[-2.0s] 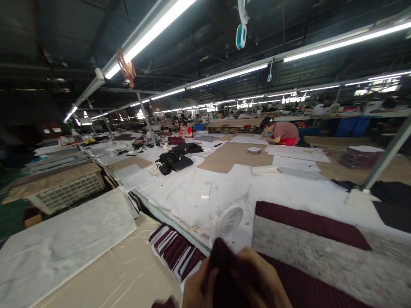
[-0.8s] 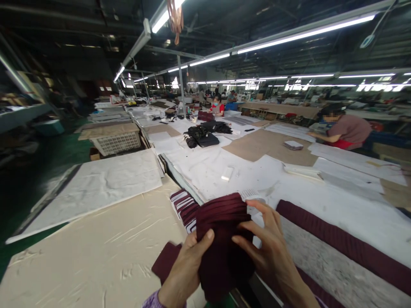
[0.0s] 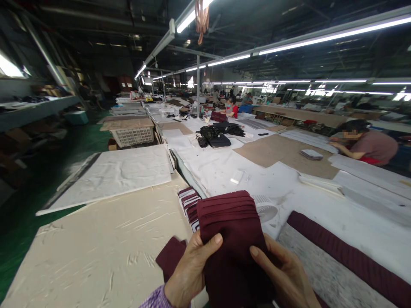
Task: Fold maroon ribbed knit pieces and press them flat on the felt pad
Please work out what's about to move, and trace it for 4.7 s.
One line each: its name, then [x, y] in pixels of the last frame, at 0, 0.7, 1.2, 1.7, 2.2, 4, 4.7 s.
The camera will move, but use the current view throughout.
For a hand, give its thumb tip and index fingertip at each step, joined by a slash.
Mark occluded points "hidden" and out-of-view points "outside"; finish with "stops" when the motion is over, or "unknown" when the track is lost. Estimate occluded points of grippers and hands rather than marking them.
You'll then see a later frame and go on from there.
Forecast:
stack of maroon knit pieces: [232, 246] [230, 247] [230, 244] [229, 244] [227, 255] [229, 249] [231, 244]
left hand: [223, 234]/[226, 223] [216, 231]/[221, 226] [217, 230]/[220, 224] [217, 232]/[221, 226] [218, 240]/[224, 233] [200, 211]/[214, 207] [200, 214]/[222, 213]
right hand: [250, 247]/[247, 252] [255, 239]/[256, 226] [249, 241]/[243, 235] [246, 242]/[238, 239] [247, 246]/[249, 233] [250, 262]/[238, 260] [242, 232]/[235, 223]

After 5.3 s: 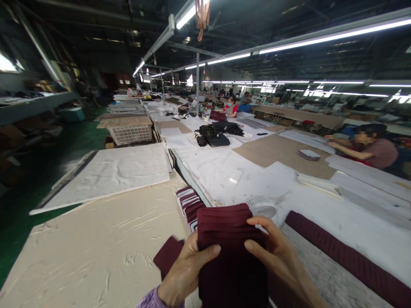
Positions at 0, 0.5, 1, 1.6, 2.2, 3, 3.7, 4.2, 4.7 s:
stack of maroon knit pieces: [231, 255] [228, 254] [223, 252] [229, 253] [229, 247] [225, 246] [230, 247] [229, 254] [227, 256]
left hand: [222, 246]/[223, 228] [210, 225]/[218, 218] [193, 217]/[200, 212] [211, 224]/[218, 217] [220, 240]/[221, 228] [215, 232]/[219, 224] [198, 215]/[216, 210] [216, 240]/[219, 229] [216, 241]/[219, 228]
right hand: [245, 239]/[247, 224] [240, 242]/[236, 240] [250, 248]/[247, 246] [238, 238]/[232, 233] [238, 231]/[234, 222] [239, 233]/[238, 222] [241, 229]/[237, 223] [246, 230]/[248, 211] [249, 237]/[248, 219]

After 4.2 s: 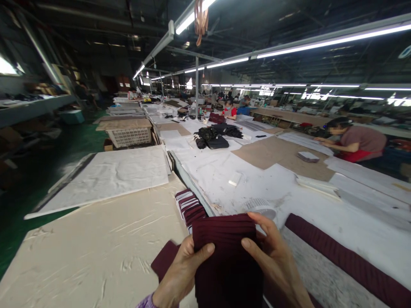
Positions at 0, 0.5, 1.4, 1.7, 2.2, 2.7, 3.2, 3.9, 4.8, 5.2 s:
left hand: [214, 245]/[217, 233] [215, 247]/[218, 232] [195, 224]/[215, 217] [194, 222]/[218, 218] [219, 251]/[220, 231] [217, 262]/[221, 238] [214, 250]/[216, 239] [199, 223]/[214, 223] [208, 229]/[211, 241] [203, 221]/[215, 228]
right hand: [244, 234]/[247, 215] [248, 242]/[247, 223] [241, 250]/[233, 241] [241, 249]/[232, 235] [242, 246]/[236, 230] [247, 244]/[244, 230] [249, 264]/[232, 234] [241, 253]/[234, 243] [241, 262]/[236, 265] [242, 260]/[232, 242]

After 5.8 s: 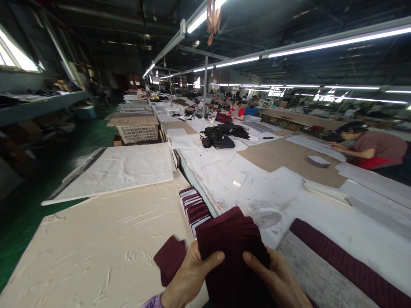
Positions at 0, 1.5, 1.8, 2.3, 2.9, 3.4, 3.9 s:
stack of maroon knit pieces: [234, 255] [291, 297] outside outside outside outside outside
left hand: [224, 256]/[227, 235] [280, 276]/[272, 259] [314, 288]/[306, 277] [320, 294]/[301, 269] [316, 290]/[307, 265] stops
right hand: [244, 249]/[233, 241] [312, 285]/[299, 278] outside outside outside outside outside

